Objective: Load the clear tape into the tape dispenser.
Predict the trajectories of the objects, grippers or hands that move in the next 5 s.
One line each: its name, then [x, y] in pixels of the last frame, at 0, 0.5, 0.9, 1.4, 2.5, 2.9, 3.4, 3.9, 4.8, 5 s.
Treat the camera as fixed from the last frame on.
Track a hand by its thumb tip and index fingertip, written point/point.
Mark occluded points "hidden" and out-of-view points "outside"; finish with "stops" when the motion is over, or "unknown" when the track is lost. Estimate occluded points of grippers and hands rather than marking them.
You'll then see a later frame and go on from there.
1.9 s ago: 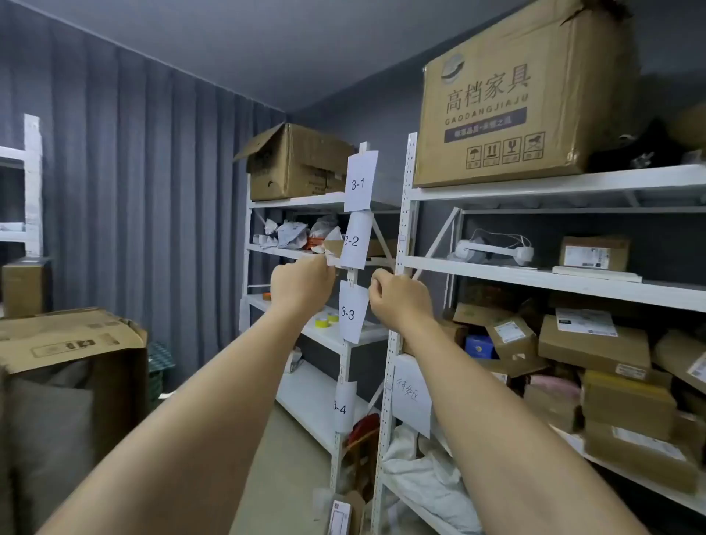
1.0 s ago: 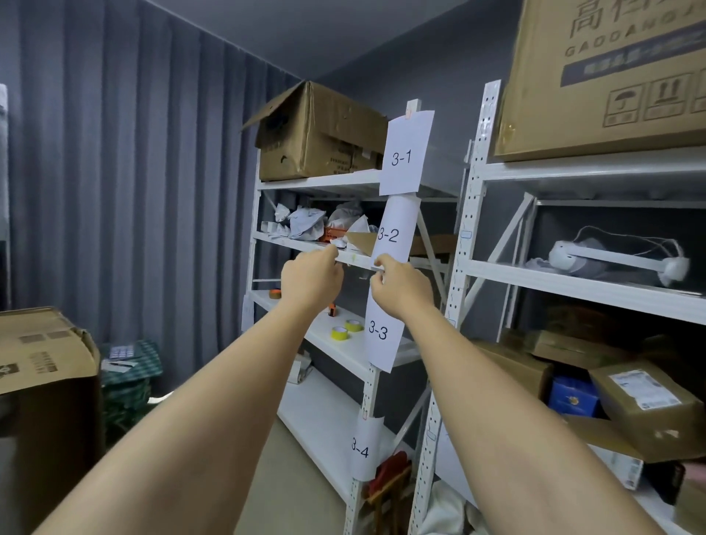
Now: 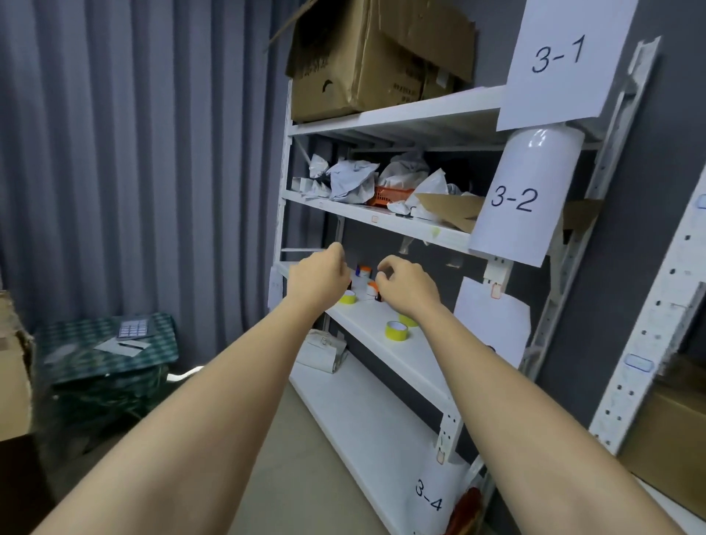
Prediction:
orange and blue tape dispenser: [311, 265] [311, 265] [311, 265] [311, 265] [311, 265] [311, 265] [306, 259] [292, 251] [298, 252] [300, 252]
clear brownish tape roll: hidden hidden [307, 269] [307, 269] [307, 269] [307, 269] [302, 264] [295, 246] [300, 248] [302, 247]
left hand: [339, 257]/[335, 257] [320, 249]/[319, 247] [309, 245]/[309, 242] [306, 268]/[305, 271] [282, 260]/[283, 262] [286, 260]/[288, 262] [295, 257]/[300, 255] [294, 237]/[299, 236] [300, 237]/[303, 239] [300, 237]/[304, 238]
right hand: [383, 271]/[378, 269] [349, 260]/[349, 257] [324, 243]/[324, 248] [316, 266]/[313, 270] [292, 263]/[291, 268] [301, 267]/[300, 264] [302, 260]/[302, 259] [297, 234]/[293, 236] [297, 242]/[301, 240] [298, 243]/[302, 240]

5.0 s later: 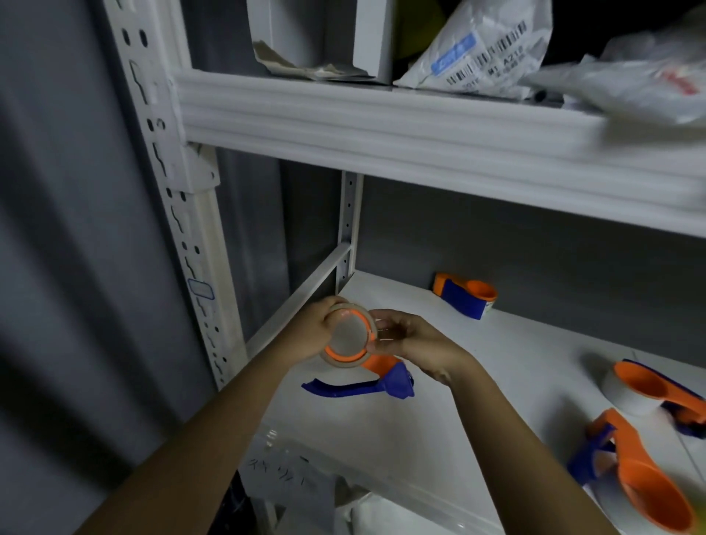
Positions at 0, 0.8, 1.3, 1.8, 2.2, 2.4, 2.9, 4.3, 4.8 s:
orange and blue tape dispenser: [368, 366] [372, 359] [375, 356] [384, 359] [356, 357] [358, 369] [373, 363] [249, 430] [327, 467]
clear brownish tape roll: [349, 335] [350, 328] [365, 325] [377, 336] [370, 322] [376, 337] [398, 351] [308, 370] [317, 372]
left hand: [344, 309]/[352, 300] [347, 305]/[350, 290] [359, 312]/[361, 283] [403, 325]/[368, 315] [359, 280]/[364, 296] [372, 296]/[378, 310] [366, 307]/[372, 327] [229, 387]/[237, 428] [318, 439]/[323, 485]
right hand: [365, 349]/[360, 320] [371, 335]/[368, 310] [386, 325]/[381, 301] [398, 333]/[385, 317] [407, 292]/[395, 285] [394, 311]/[390, 304] [408, 332]/[411, 321] [287, 393]/[304, 343] [369, 467]/[365, 437]

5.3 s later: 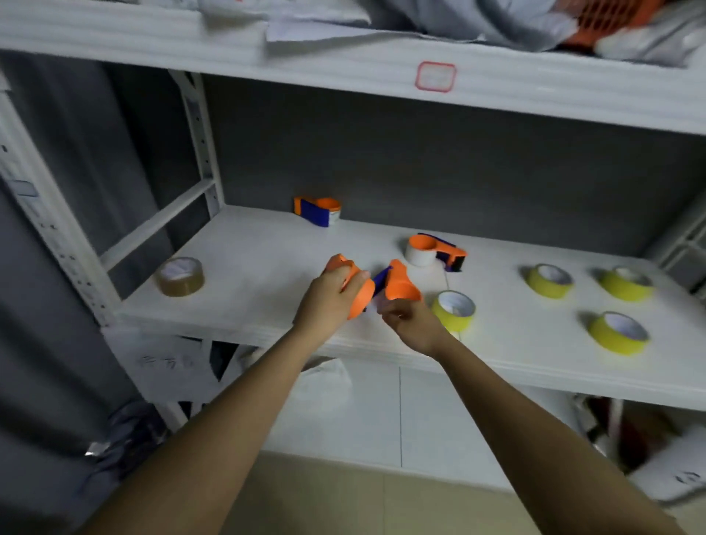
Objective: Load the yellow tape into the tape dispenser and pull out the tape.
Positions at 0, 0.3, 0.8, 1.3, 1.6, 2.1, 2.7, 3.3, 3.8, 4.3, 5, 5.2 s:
orange and blue tape dispenser: [351, 287] [463, 303] [561, 277] [598, 267] [630, 285] outside outside outside outside [705, 309] outside [703, 316]
yellow tape roll: [619, 332] [619, 332] [619, 332] [619, 332] [613, 333] [695, 283] outside outside [699, 283] [694, 284] [702, 291] [696, 285]
left hand: [363, 269]/[359, 275] [476, 288]/[468, 292] [580, 283]/[568, 300] [626, 262]/[608, 268] [648, 277]/[648, 293] [699, 258]/[699, 262] outside outside outside/[664, 247] [697, 233]/[670, 250] [705, 266]/[704, 268] [686, 269]/[695, 269]
right hand: [388, 317]/[378, 316] [519, 343]/[504, 342] [606, 338]/[588, 336] [622, 338]/[626, 299] [619, 353]/[599, 307] outside/[680, 259] outside outside/[698, 254] outside/[675, 261] outside/[680, 263] outside/[691, 250] [704, 307]/[693, 252]

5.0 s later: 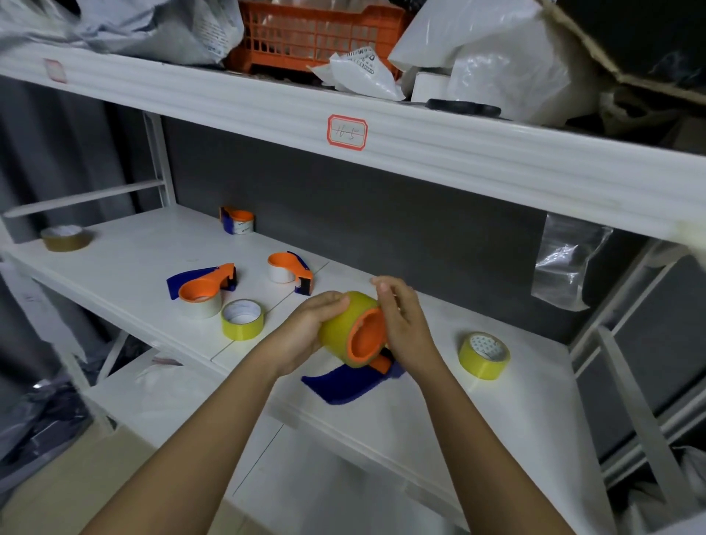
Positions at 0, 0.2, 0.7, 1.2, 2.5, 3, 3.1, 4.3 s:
orange and blue tape dispenser: [360, 356] [350, 358] [354, 352] [368, 352] [352, 352] [352, 344] [350, 339] [362, 385]
yellow tape roll: [353, 328] [352, 320] [359, 318] [379, 318] [362, 315] [361, 307] [359, 304] [374, 358]
left hand: [351, 297]/[361, 301] [348, 300]/[357, 301] [354, 306]/[361, 301] [371, 299]/[382, 298] [345, 291]/[358, 291] [341, 287]/[351, 285] [341, 284]/[349, 285] [360, 348]/[372, 333]
right hand: [380, 282]/[366, 282] [339, 343]/[360, 283] [343, 350]/[364, 287] [362, 335]/[383, 287] [355, 309]/[371, 279] [378, 274]/[365, 286] [373, 278]/[366, 282] [362, 369]/[377, 332]

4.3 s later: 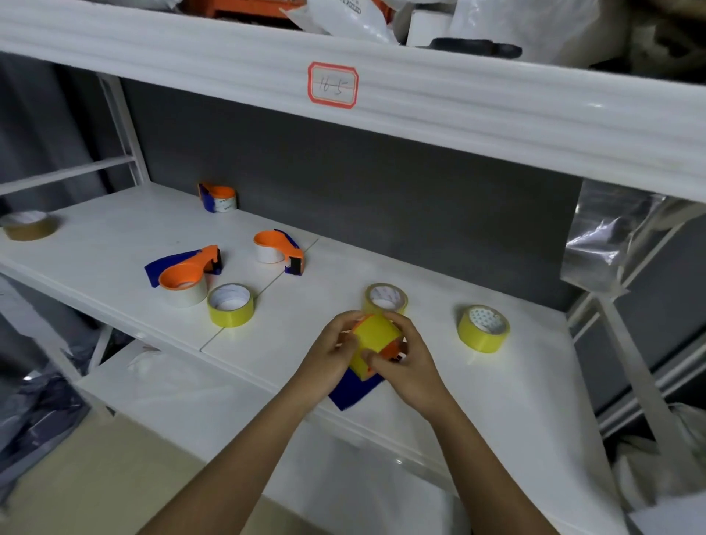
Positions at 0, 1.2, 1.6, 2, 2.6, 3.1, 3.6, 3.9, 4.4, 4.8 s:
orange and blue tape dispenser: [362, 372] [368, 401] [364, 404] [360, 404] [354, 400] [348, 393] [353, 390] [357, 393] [360, 398] [354, 402]
yellow tape roll: [374, 343] [375, 368] [372, 372] [370, 371] [366, 368] [362, 362] [362, 357] [364, 360] [366, 365] [365, 370]
left hand: [358, 334]/[370, 316] [376, 370]/[384, 340] [374, 375]/[383, 336] [370, 357]/[382, 337] [364, 356]/[357, 323] [358, 344]/[360, 361] [359, 336]/[362, 355] [360, 342]/[365, 356] [363, 346]/[368, 363] [359, 352]/[366, 369]
right hand: [361, 355]/[375, 315] [383, 348]/[381, 333] [386, 337]/[376, 331] [373, 373]/[381, 334] [381, 337]/[368, 347] [371, 356]/[368, 337] [371, 374]/[370, 337] [373, 356]/[364, 342] [377, 361]/[372, 344] [381, 349]/[380, 358]

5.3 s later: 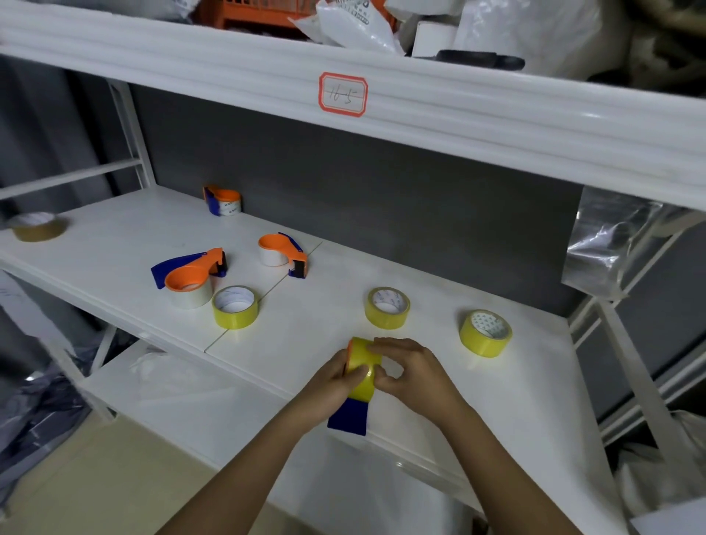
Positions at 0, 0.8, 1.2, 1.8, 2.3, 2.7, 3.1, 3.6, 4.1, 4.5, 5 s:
orange and blue tape dispenser: [352, 402] [344, 400] [340, 401] [336, 403] [333, 400] [333, 401] [334, 401] [332, 397] stops
yellow tape roll: [362, 368] [358, 369] [356, 370] [352, 374] [350, 372] [350, 373] [352, 374] [347, 367] stops
left hand: [366, 361]/[370, 353] [357, 371]/[357, 344] [354, 372]/[357, 346] [350, 379]/[353, 351] [346, 377]/[348, 351] [348, 377]/[349, 353] [350, 376]/[351, 351] [345, 364]/[352, 344] stops
right hand: [373, 369]/[366, 340] [374, 367]/[366, 344] [367, 370]/[365, 347] [363, 371]/[363, 355] [362, 371]/[359, 352] [365, 371]/[360, 348] [364, 371]/[361, 346] [361, 371]/[359, 348] [371, 367]/[366, 370] [366, 361]/[363, 366] [384, 372]/[365, 362]

